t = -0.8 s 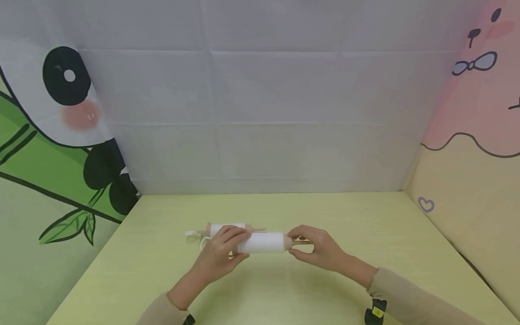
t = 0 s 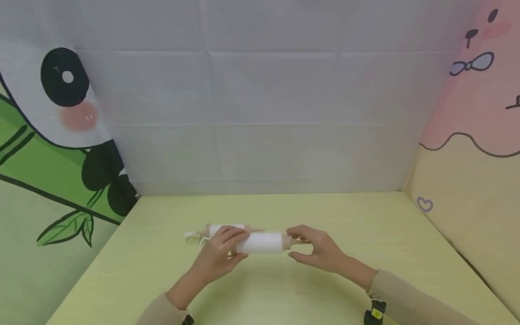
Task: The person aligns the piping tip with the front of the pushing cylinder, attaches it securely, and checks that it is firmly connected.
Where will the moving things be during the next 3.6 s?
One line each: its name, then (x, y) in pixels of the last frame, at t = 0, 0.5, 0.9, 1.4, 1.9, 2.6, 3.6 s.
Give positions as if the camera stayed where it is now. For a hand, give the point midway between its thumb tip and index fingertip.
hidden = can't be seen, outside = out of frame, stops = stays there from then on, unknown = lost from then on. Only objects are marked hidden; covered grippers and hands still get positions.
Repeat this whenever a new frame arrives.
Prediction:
white piping cylinder: (252, 242) (252, 244) (251, 244) (251, 245) (250, 245) (250, 249) (226, 259)
long pink piping tip: (292, 242) (293, 243) (291, 244) (291, 244) (291, 245) (291, 249) (265, 257)
left hand: (241, 244) (240, 246) (240, 247) (239, 246) (240, 246) (240, 251) (214, 260)

